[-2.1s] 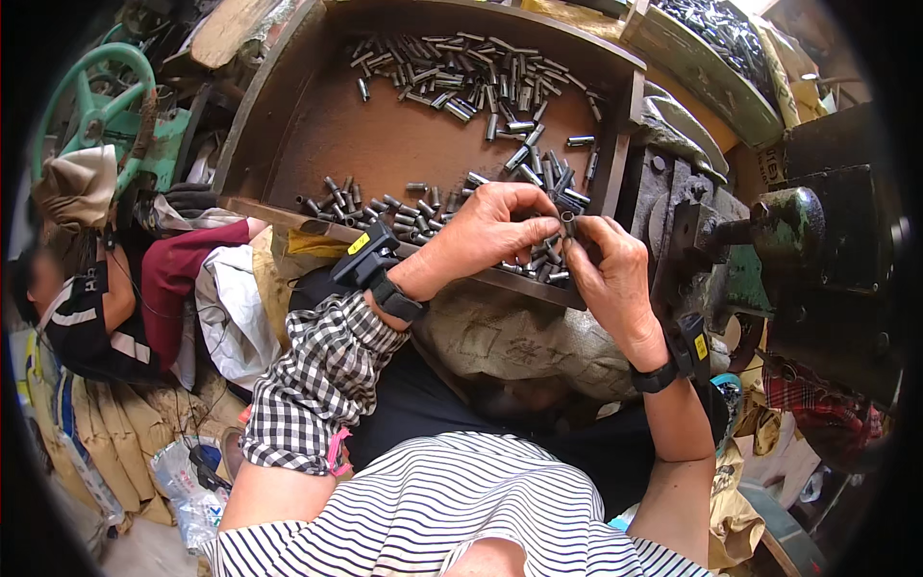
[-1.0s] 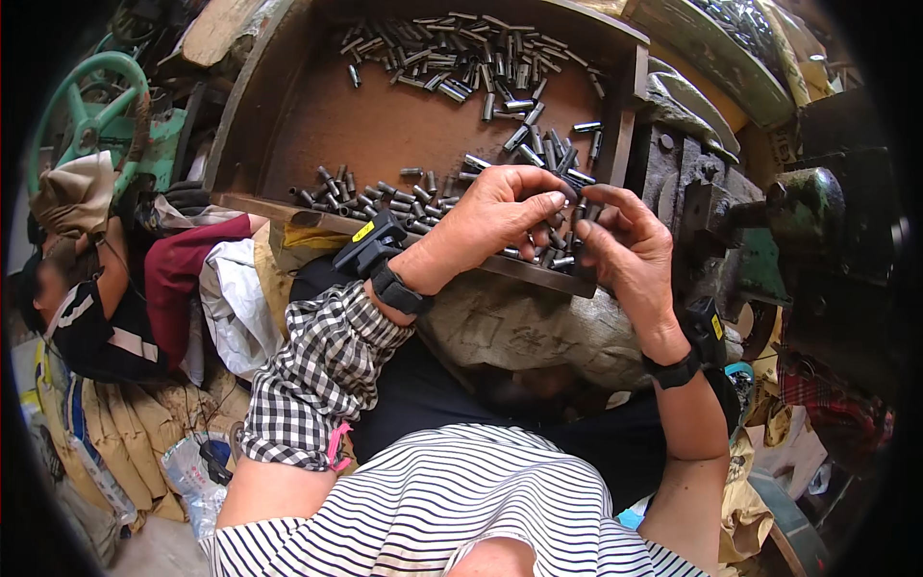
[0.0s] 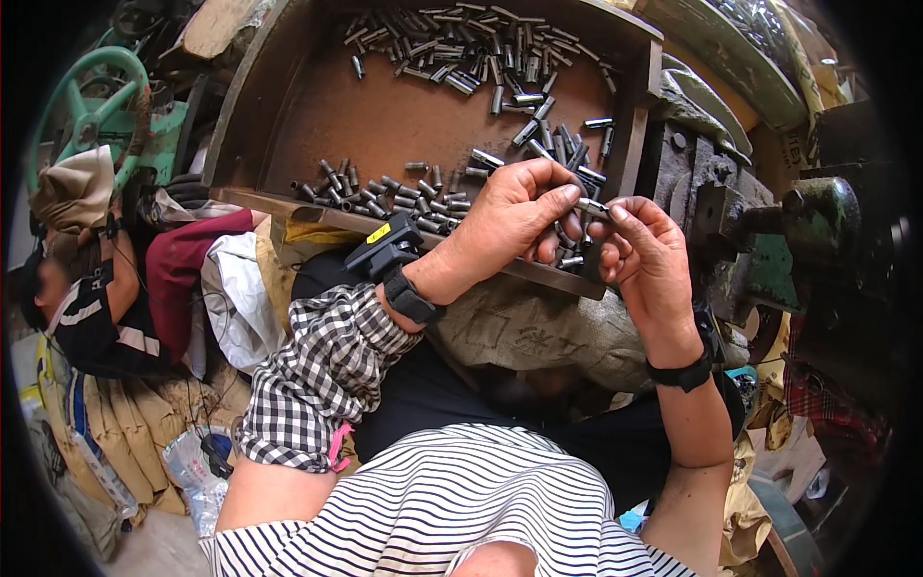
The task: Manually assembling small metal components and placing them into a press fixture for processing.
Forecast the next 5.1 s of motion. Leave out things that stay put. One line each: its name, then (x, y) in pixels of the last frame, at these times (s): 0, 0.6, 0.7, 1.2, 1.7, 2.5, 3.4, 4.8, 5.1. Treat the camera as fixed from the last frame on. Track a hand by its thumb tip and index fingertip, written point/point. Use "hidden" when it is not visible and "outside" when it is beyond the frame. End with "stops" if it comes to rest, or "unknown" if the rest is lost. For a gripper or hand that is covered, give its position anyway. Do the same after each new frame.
small steel sleeve: (596, 209) (597, 210) (600, 206) (598, 209) (600, 213) (556, 249) hidden hidden hidden
left hand: (575, 192)/(581, 194) (578, 188)/(583, 196) (575, 186)/(580, 192) (576, 192)/(582, 192) (582, 204)/(585, 196) (567, 257)/(595, 212) (529, 204)/(523, 197) (580, 198)/(584, 203) (578, 196)/(581, 203)
right hand: (625, 208)/(616, 209) (625, 211)/(622, 210) (628, 209)/(627, 208) (626, 207)/(622, 207) (626, 209)/(620, 209) (578, 234)/(582, 230) (600, 238)/(619, 223) (632, 211)/(627, 217) (630, 213)/(627, 220)

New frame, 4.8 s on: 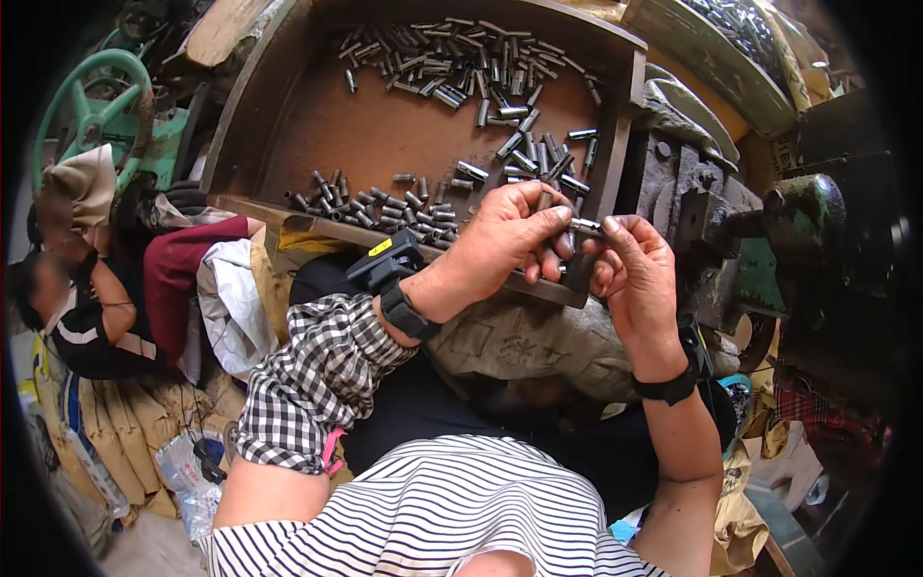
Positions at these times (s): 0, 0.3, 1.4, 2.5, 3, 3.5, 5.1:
small steel sleeve: (586, 225) (586, 227) (576, 247) (670, 213) (679, 206) (687, 212) hidden
left hand: (565, 209)/(570, 214) (564, 207)/(567, 213) (565, 234)/(572, 234) (659, 207)/(653, 203) (668, 193)/(664, 195) (686, 211)/(682, 208) (599, 167)/(599, 146)
right hand: (617, 221)/(613, 227) (615, 222)/(612, 229) (598, 241)/(598, 250) (841, 431)/(851, 416) unknown

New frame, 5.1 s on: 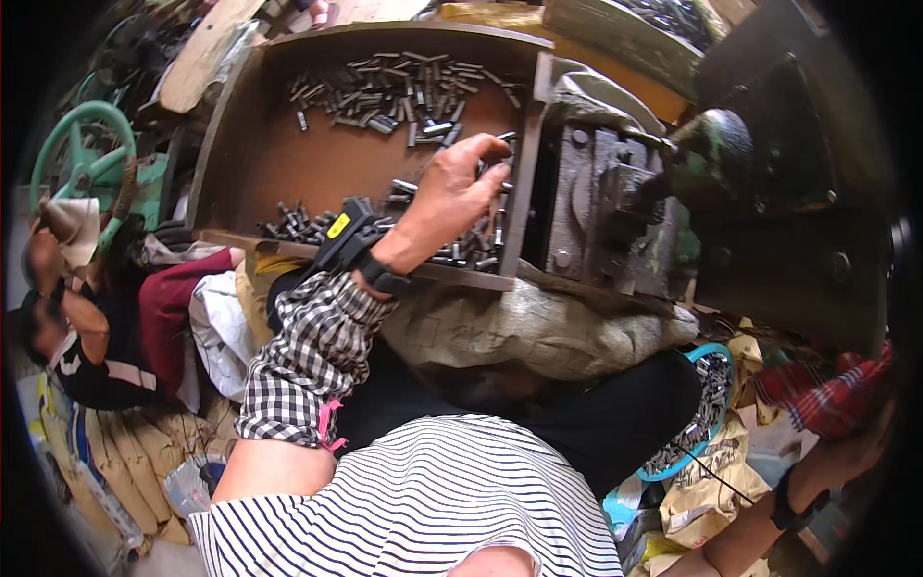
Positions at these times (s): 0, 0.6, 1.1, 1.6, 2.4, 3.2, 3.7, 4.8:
left hand: (508, 166)/(507, 149) (462, 230)/(452, 216) (474, 224)/(463, 213) (476, 204)/(485, 205) (481, 202)/(490, 199) (477, 195)/(486, 195) (485, 206)/(489, 199) (442, 226)/(431, 212)

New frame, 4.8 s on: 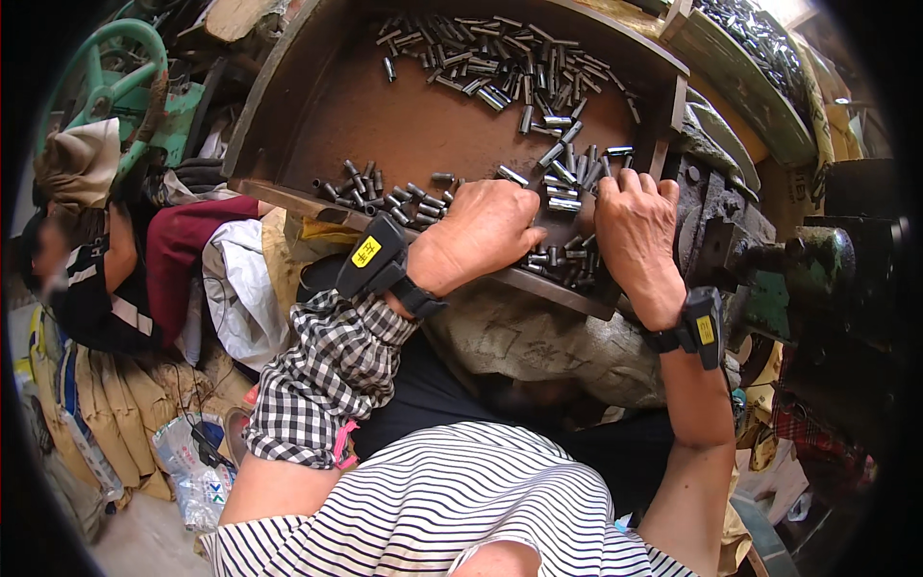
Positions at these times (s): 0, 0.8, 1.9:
left hand: (539, 231)/(529, 212) (530, 234)/(524, 215) (597, 222)/(598, 222)
right hand: (610, 200)/(612, 194) (603, 260)/(620, 247) (640, 234)/(633, 235)

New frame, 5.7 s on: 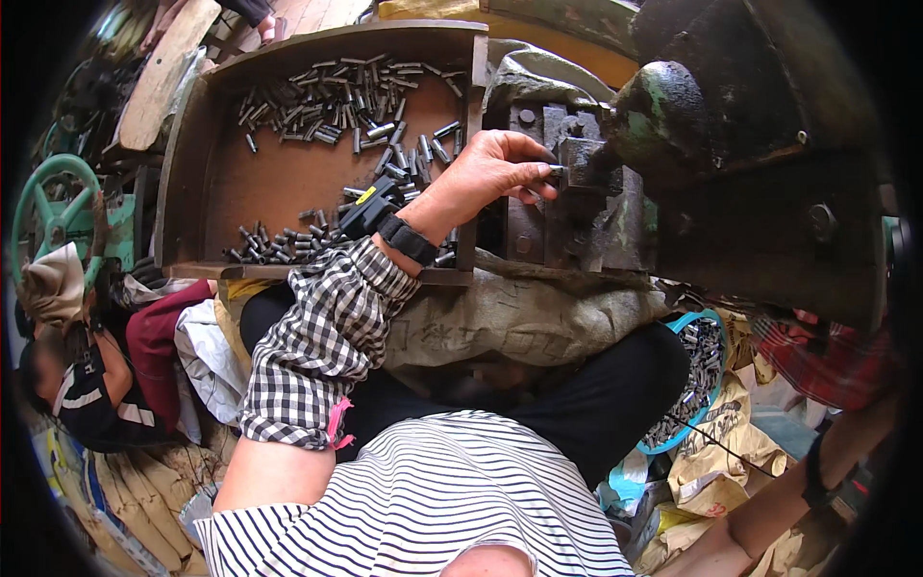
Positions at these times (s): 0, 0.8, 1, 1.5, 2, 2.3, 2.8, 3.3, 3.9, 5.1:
small steel sleeve: hidden hidden hidden hidden (452, 204) (455, 222) (447, 220) (450, 218) (459, 239) hidden
left hand: (548, 167)/(552, 160) (415, 232)/(414, 209) (422, 238)/(414, 219) (416, 231)/(405, 219) (415, 226)/(416, 211) (426, 207)/(429, 208) (423, 205)/(436, 206) (427, 203)/(438, 207) (447, 240)/(454, 235) (366, 207)/(351, 198)

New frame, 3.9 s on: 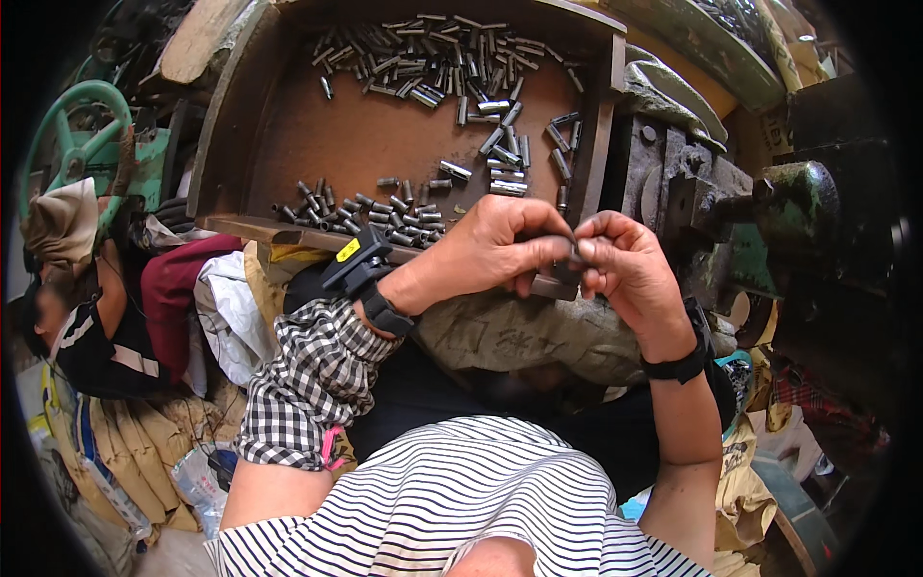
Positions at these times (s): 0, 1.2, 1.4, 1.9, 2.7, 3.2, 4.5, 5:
handful of small steel parts: hidden hidden (498, 191) (530, 194) (530, 197) hidden hidden (537, 189)
left hand: (565, 252)/(567, 246) (457, 188)/(442, 175) (493, 195)/(489, 179) (533, 194)/(541, 196) (545, 206)/(553, 201) (532, 237)/(571, 200) (531, 213)/(526, 202) (550, 202)/(552, 200)
right hand: (590, 238)/(584, 230) (556, 164)/(558, 158) (572, 207)/(576, 197) (586, 214)/(584, 208) (593, 213)/(594, 205) (571, 218)/(574, 203) (578, 228)/(593, 217) (597, 210)/(590, 203)

